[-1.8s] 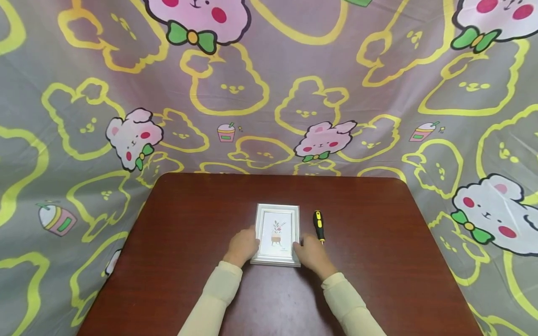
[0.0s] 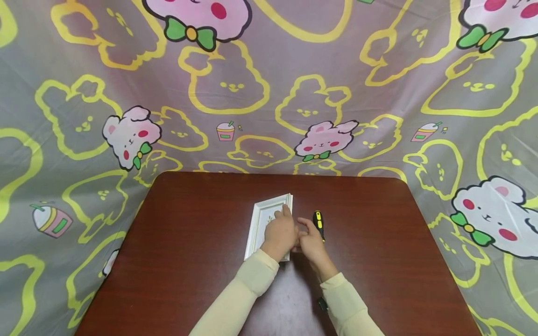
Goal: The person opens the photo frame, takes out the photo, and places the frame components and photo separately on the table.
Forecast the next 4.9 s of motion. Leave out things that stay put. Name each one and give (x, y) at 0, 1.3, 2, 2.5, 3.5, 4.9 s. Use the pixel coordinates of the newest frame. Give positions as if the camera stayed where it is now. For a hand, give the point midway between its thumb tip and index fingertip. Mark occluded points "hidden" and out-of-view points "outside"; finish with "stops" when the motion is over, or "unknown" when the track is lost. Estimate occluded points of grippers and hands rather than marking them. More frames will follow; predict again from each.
white photo frame: (268, 227) (274, 206) (289, 210) (291, 212) (288, 222) (285, 225)
left hand: (291, 216) (281, 207) (291, 205) (295, 202) (281, 200) (266, 207)
right hand: (298, 228) (296, 230) (290, 227) (286, 230) (291, 235) (300, 229)

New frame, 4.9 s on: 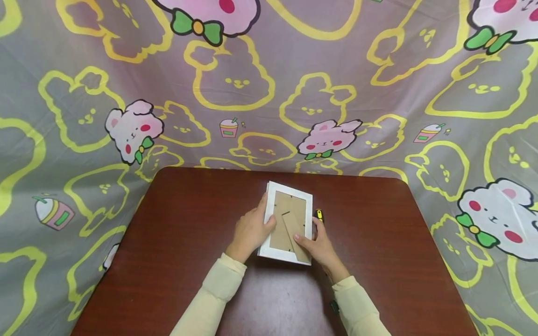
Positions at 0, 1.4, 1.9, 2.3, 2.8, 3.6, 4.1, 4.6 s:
white photo frame: (287, 223) (286, 225) (284, 231) (283, 236) stops
left hand: (269, 204) (264, 213) (263, 218) (263, 223) (262, 225) (269, 229) (268, 233) (267, 234)
right hand: (302, 227) (305, 224) (300, 231) (299, 237) (299, 237) (308, 226) (321, 218) (318, 218)

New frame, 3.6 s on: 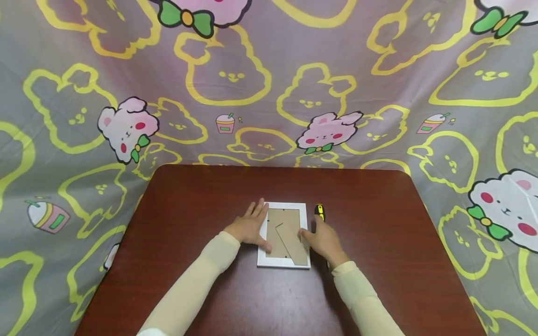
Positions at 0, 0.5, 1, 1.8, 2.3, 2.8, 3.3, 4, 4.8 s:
black and yellow screwdriver: (321, 218) (321, 218) (323, 224) (333, 221) (332, 211) (327, 200) (315, 206) (300, 211) (299, 208)
right hand: (309, 223) (322, 214) (319, 213) (333, 202) (336, 199) (342, 197) (333, 207) (314, 213) (314, 218)

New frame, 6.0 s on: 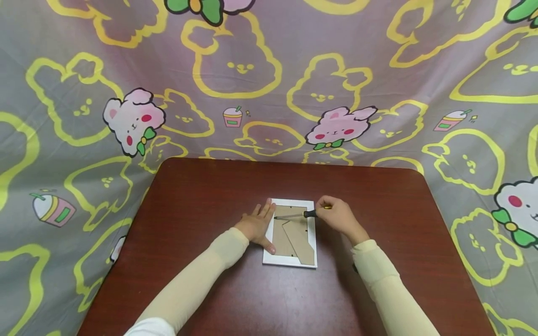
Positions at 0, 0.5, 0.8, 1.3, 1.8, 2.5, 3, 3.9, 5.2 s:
black and yellow screwdriver: (308, 214) (301, 210) (296, 209) (306, 214) (301, 209) (284, 206) (278, 207) (282, 208) (296, 201)
right hand: (317, 210) (308, 207) (301, 204) (314, 208) (307, 205) (287, 200) (279, 198) (284, 200) (301, 188)

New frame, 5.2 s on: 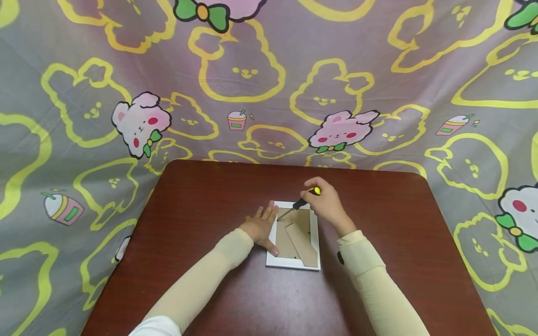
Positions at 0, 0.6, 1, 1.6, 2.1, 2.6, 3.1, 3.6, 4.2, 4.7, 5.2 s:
black and yellow screwdriver: (298, 203) (303, 201) (302, 214) (302, 218) (298, 217) (298, 218) (298, 222) (301, 224) (305, 221) (299, 226) (298, 231)
right hand: (304, 190) (309, 182) (303, 186) (299, 189) (295, 191) (293, 191) (290, 198) (294, 202) (300, 194) (292, 210) (286, 233)

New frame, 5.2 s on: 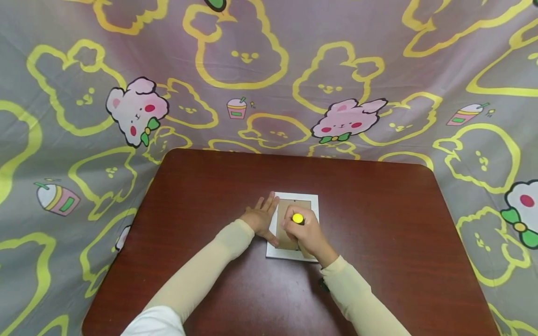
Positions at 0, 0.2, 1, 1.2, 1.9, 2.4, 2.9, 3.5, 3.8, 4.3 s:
black and yellow screwdriver: (298, 226) (297, 229) (295, 239) (297, 232) (300, 227) (299, 226) (299, 222) (306, 201) (302, 189) (301, 185)
right hand: (286, 227) (284, 235) (283, 234) (286, 234) (297, 242) (294, 243) (293, 236) (300, 205) (299, 190) (297, 183)

